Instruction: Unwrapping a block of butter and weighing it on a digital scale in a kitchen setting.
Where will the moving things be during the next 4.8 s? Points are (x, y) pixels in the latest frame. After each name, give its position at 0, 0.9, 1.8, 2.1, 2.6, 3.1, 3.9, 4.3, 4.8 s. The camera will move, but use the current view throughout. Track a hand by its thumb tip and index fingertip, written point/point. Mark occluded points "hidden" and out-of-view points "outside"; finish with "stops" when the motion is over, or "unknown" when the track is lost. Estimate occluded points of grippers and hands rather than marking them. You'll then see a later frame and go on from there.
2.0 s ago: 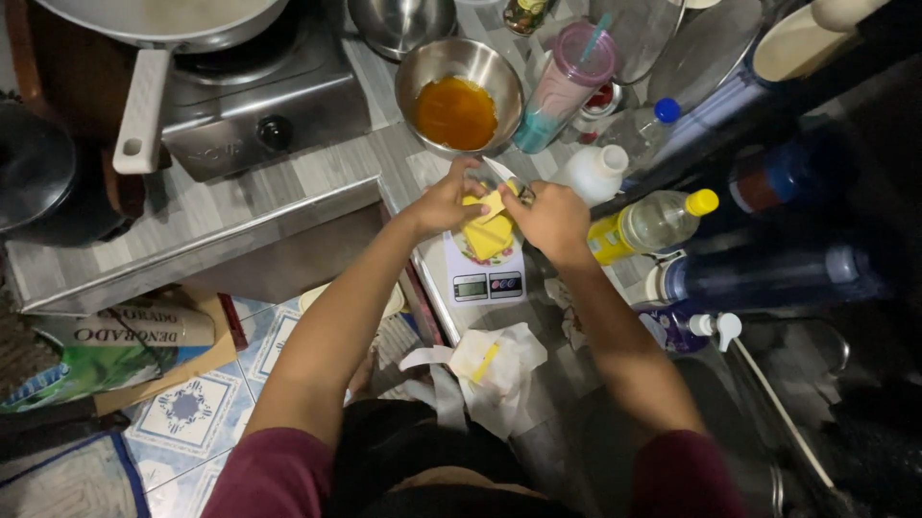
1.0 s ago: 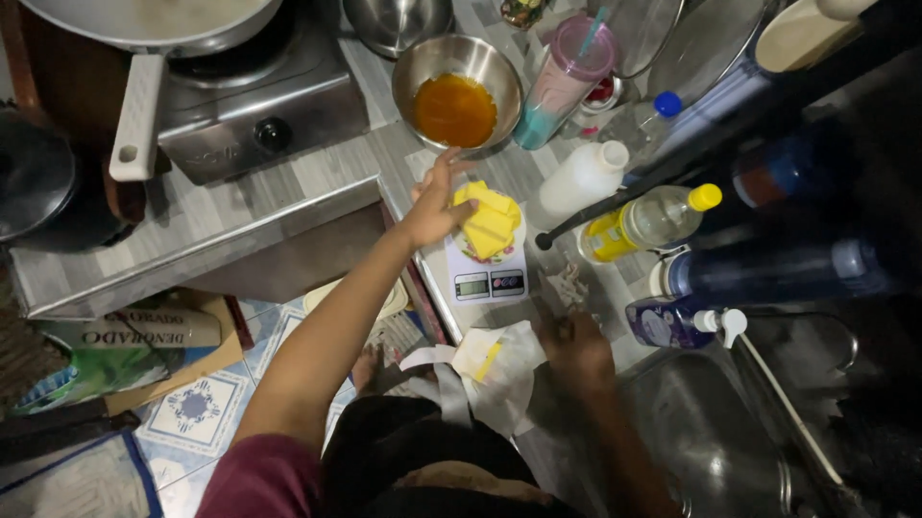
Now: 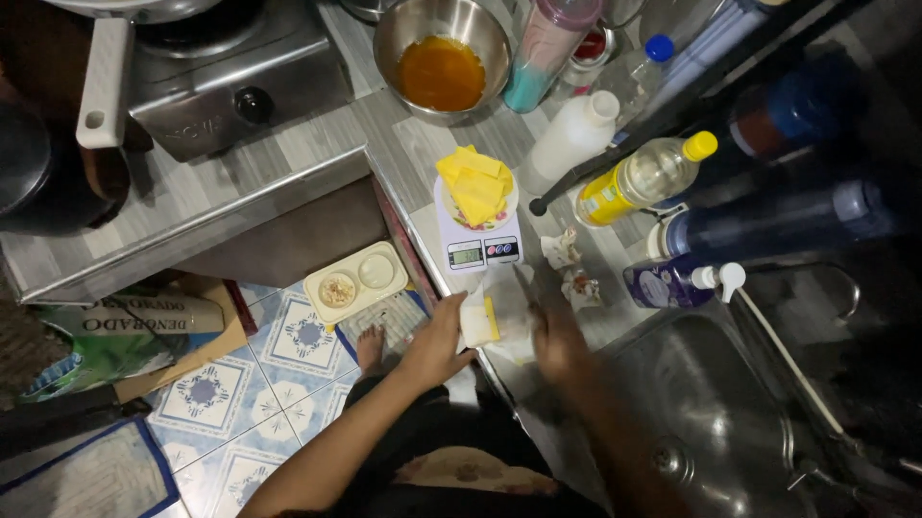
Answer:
small kitchen knife: (529, 295) (499, 319) (500, 319) (502, 319) (504, 322) (504, 334) (547, 325) (563, 308) (573, 297)
small yellow butter slice: hidden hidden hidden hidden (498, 310) (498, 310) (498, 310) (489, 265) (479, 211)
left hand: (475, 352)/(468, 290) (484, 351)/(468, 300) (491, 348)/(471, 302) (492, 348)/(471, 305) (496, 345)/(470, 308) (498, 347)/(470, 307) (500, 344)/(471, 299) (505, 305)/(508, 309) (511, 250)/(511, 220)
right hand: (531, 328)/(533, 311) (511, 352)/(500, 326) (514, 358)/(503, 325) (514, 353)/(501, 324) (512, 345)/(500, 326) (524, 382)/(512, 347) (569, 356)/(547, 309) (572, 347)/(572, 317) (585, 333)/(585, 300)

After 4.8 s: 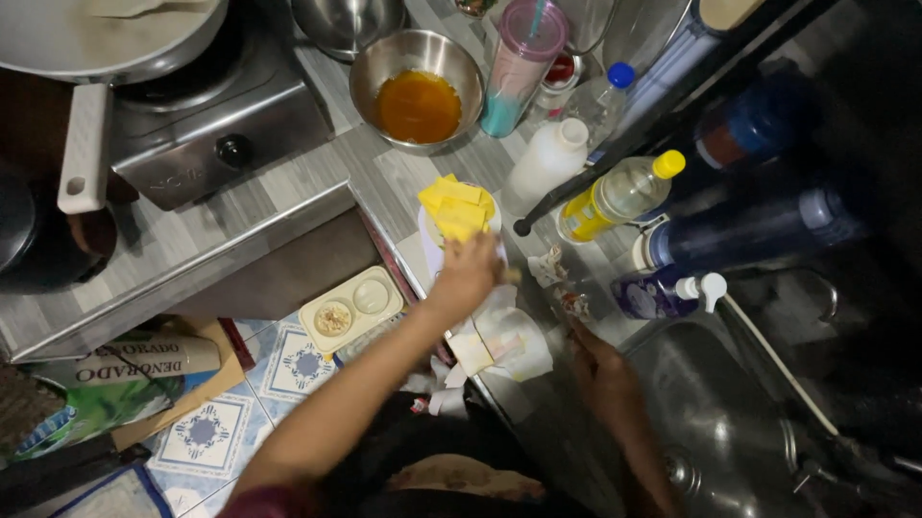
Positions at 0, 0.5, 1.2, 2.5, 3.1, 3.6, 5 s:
small kitchen knife: (562, 317) (525, 319) (547, 332) (568, 358) hidden hidden (528, 323)
butter block in paper wrapper: (477, 350) (477, 350) (477, 350) (481, 374) (491, 371) (496, 393) (489, 358)
small yellow butter slice: (464, 237) (470, 196) (466, 205) stops
left hand: (499, 273)/(496, 243) (454, 211)/(471, 192) (453, 266)/(442, 225) (483, 378)/(465, 315) (491, 387)/(488, 351) (497, 390)/(497, 362) (483, 334)/(472, 331)
right hand: (576, 352)/(574, 319) (541, 347)/(534, 334) (552, 358)/(548, 333) (570, 388)/(581, 365) (513, 392)/(519, 367) (502, 343)/(507, 324) (526, 328)/(507, 339)

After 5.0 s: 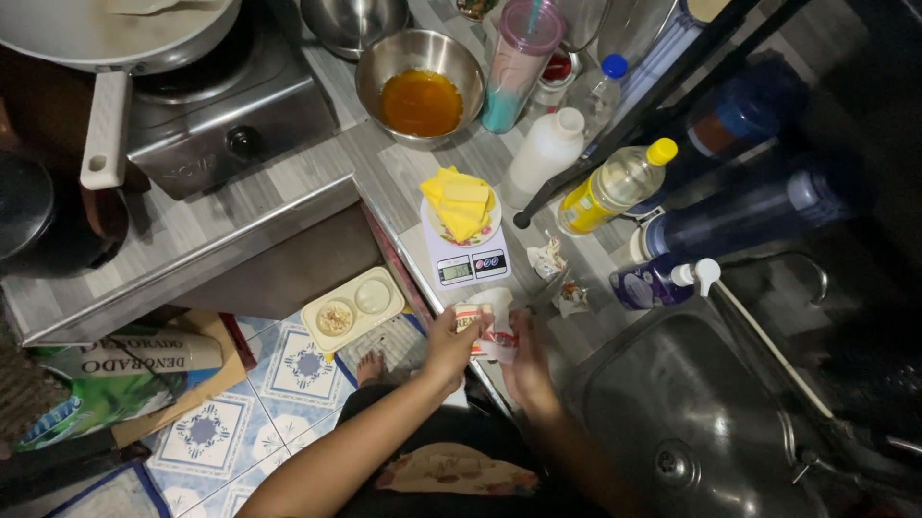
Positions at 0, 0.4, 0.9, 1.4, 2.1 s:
small kitchen knife: (524, 305) (538, 306) (543, 307) (535, 301) (556, 266)
butter block in paper wrapper: (486, 327) (488, 342) (519, 329) (517, 331) (401, 351)
left hand: (481, 320)/(471, 317) (495, 329)/(490, 316) (512, 317)/(512, 306) (523, 320)/(496, 286) (398, 342)/(392, 344)
right hand: (523, 309)/(504, 320) (498, 331)/(509, 335) (547, 333)/(552, 320) (535, 334)/(539, 306) (577, 301)/(570, 284)

